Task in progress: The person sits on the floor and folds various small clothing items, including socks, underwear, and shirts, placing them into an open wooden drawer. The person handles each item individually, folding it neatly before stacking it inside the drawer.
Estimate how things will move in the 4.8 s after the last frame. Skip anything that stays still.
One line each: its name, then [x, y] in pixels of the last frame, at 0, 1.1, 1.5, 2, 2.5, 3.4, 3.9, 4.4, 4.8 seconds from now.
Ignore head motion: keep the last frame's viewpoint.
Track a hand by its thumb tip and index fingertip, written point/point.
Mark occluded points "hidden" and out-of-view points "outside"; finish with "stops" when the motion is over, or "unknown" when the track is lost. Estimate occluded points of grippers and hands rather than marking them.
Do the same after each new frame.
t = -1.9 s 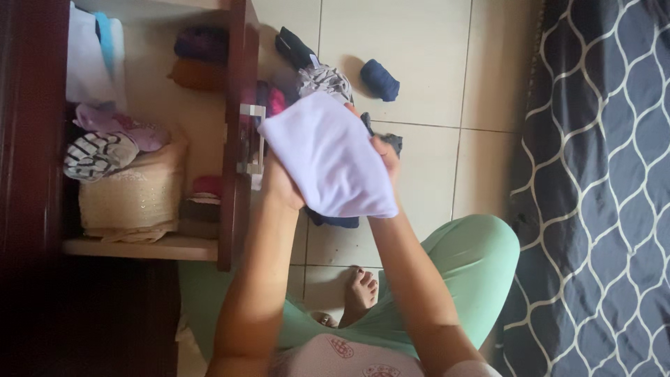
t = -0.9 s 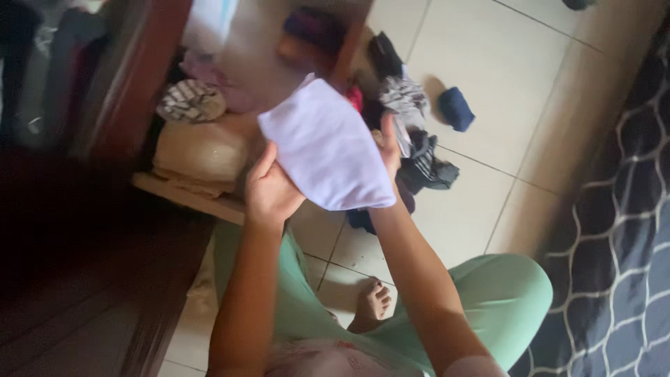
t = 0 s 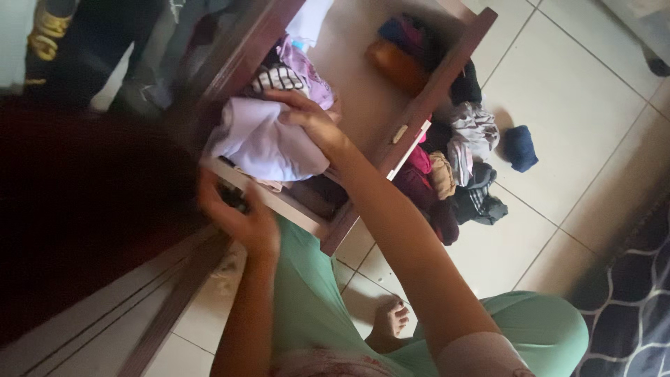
lavender folded cloth: [267, 141] [254, 133] [257, 138] [283, 161] stops
left hand: [248, 178]/[214, 164] [299, 138]/[295, 103] [317, 115]/[310, 73] [369, 181]/[359, 156] [420, 183]/[445, 168] [469, 129]/[489, 138] [461, 141]/[489, 146] [438, 139]/[465, 141] [436, 132]/[462, 138]
right hand: [281, 119]/[264, 92] [312, 86]/[308, 74] [357, 98]/[325, 90] [424, 144]/[388, 124] [530, 197]/[499, 176] [544, 176]/[507, 153] [518, 209]/[511, 175] [493, 196]/[490, 167] [463, 155]/[478, 148]

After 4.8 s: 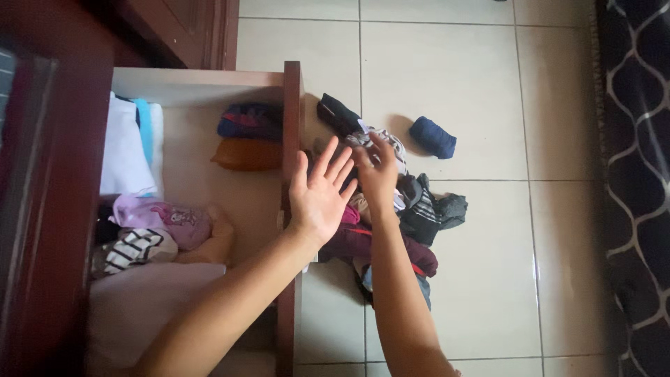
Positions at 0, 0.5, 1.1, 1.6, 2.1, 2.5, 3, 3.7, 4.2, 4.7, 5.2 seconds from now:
light grey garment: [383, 149] [375, 147] [361, 150] [351, 167] [354, 170] [380, 193] [364, 201] [397, 139] [325, 204] [295, 223] [202, 289]
left hand: [296, 154]/[335, 138] [299, 154]/[335, 141] [320, 152]/[336, 142] [329, 136]/[329, 128] [299, 131]/[311, 124] [321, 172]/[321, 129] [332, 201]/[353, 168] [306, 193]/[328, 190] [257, 153]/[329, 132] [239, 207]/[284, 175] [139, 323]/[165, 274]
right hand: [359, 150]/[370, 133] [360, 156]/[365, 141] [397, 142]/[388, 125] [412, 149]/[383, 133] [406, 178]/[380, 141] [425, 157]/[390, 119] [454, 143]/[371, 133] [498, 105]/[426, 78] [374, 157]/[336, 157] [329, 190]/[316, 164] [206, 260]/[193, 223]

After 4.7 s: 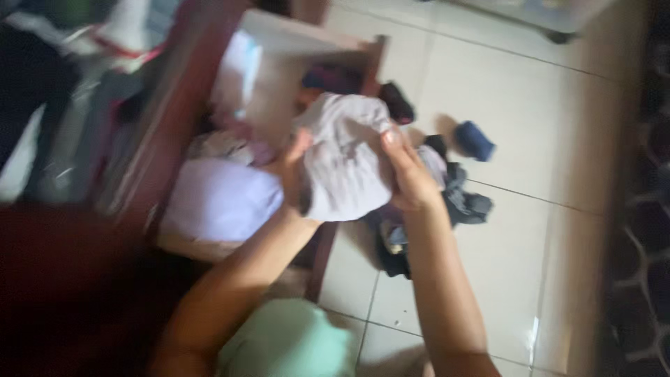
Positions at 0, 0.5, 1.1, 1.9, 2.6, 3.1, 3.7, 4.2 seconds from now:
light grey garment: [345, 157] [249, 193] [216, 190] [228, 204] [231, 191] stops
left hand: [307, 128]/[348, 116] [197, 198]/[224, 170] [232, 225]/[210, 201] [257, 211]/[199, 188] [230, 149]/[290, 117] [399, 107]/[447, 130] [423, 131]/[461, 153] [436, 176]/[428, 188]
right hand: [383, 136]/[374, 117] [258, 171]/[253, 142] [230, 173]/[221, 152] [212, 192]/[200, 167] [381, 135]/[348, 112] [544, 171]/[495, 137] [543, 192]/[518, 180] [471, 210]/[485, 195]

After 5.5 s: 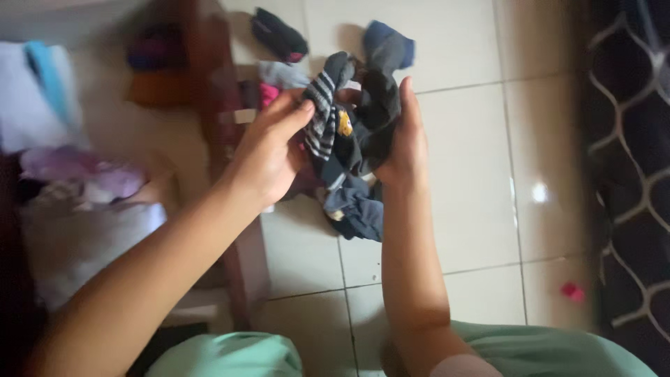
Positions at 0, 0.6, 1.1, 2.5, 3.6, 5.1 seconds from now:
black and grey striped socks: [354, 115] [173, 135] [73, 142] [49, 158] [57, 154] [57, 154]
maroon rolled garment: [327, 174] [327, 174] [327, 174] [327, 174] [327, 174] [246, 178]
left hand: [307, 106]/[317, 99] [110, 151]/[122, 127] [8, 163]/outside [93, 171]/[68, 152] [74, 160]/[174, 110] [230, 172]/[227, 135]
right hand: [411, 81]/[361, 72] [245, 113]/[209, 104] [120, 91]/[103, 111] [129, 184]/[92, 156] [213, 111]/[199, 97] [267, 174]/[259, 155]

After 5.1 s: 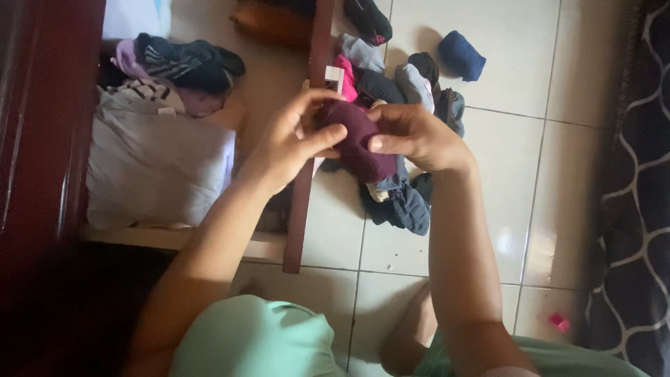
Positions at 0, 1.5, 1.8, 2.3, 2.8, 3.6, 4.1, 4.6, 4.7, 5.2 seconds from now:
maroon rolled garment: [358, 140] [279, 136] [274, 145] stops
tan rolled garment: hidden [351, 95] [314, 113] [273, 99] [264, 102] [288, 123] [286, 122] [280, 115] stops
magenta rolled garment: hidden hidden hidden [352, 123] [356, 123] [379, 98] [402, 62] [354, 62] [340, 66] [290, 69]
left hand: [341, 131]/[340, 96] [262, 133]/[260, 116] [267, 120]/[267, 104] [255, 100]/[252, 59] [258, 100]/[240, 82] [268, 118]/[264, 104] [267, 116]/[268, 105] [264, 73]/[258, 63] [248, 63]/[244, 34] [276, 72]/[260, 25]
right hand: [370, 143]/[358, 124] [370, 113]/[358, 88] [342, 125]/[333, 103] [347, 90]/[343, 74] [355, 140]/[358, 110] [395, 107]/[399, 86] [425, 87]/[434, 57] [390, 86]/[394, 60] [378, 88]/[379, 62] [367, 81]/[365, 56]

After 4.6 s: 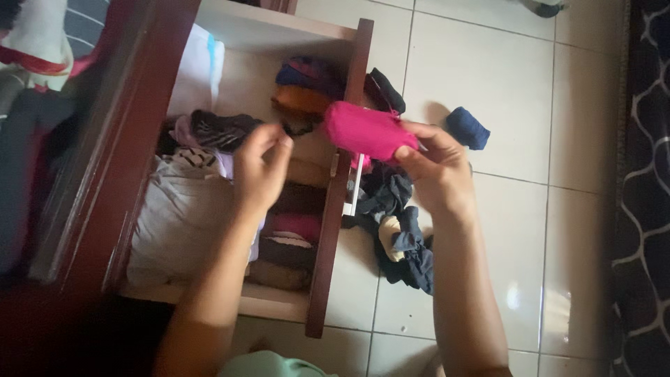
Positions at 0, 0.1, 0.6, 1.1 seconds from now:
magenta rolled garment: [370, 131] [358, 134] [316, 137] [300, 141]
left hand: [291, 138]/[286, 130] [282, 133]/[277, 109] [304, 140]/[291, 102] [286, 141]/[277, 115]
right hand: [402, 150]/[404, 130] [391, 151]/[392, 132] [381, 145]/[378, 125] [390, 105]/[399, 89]

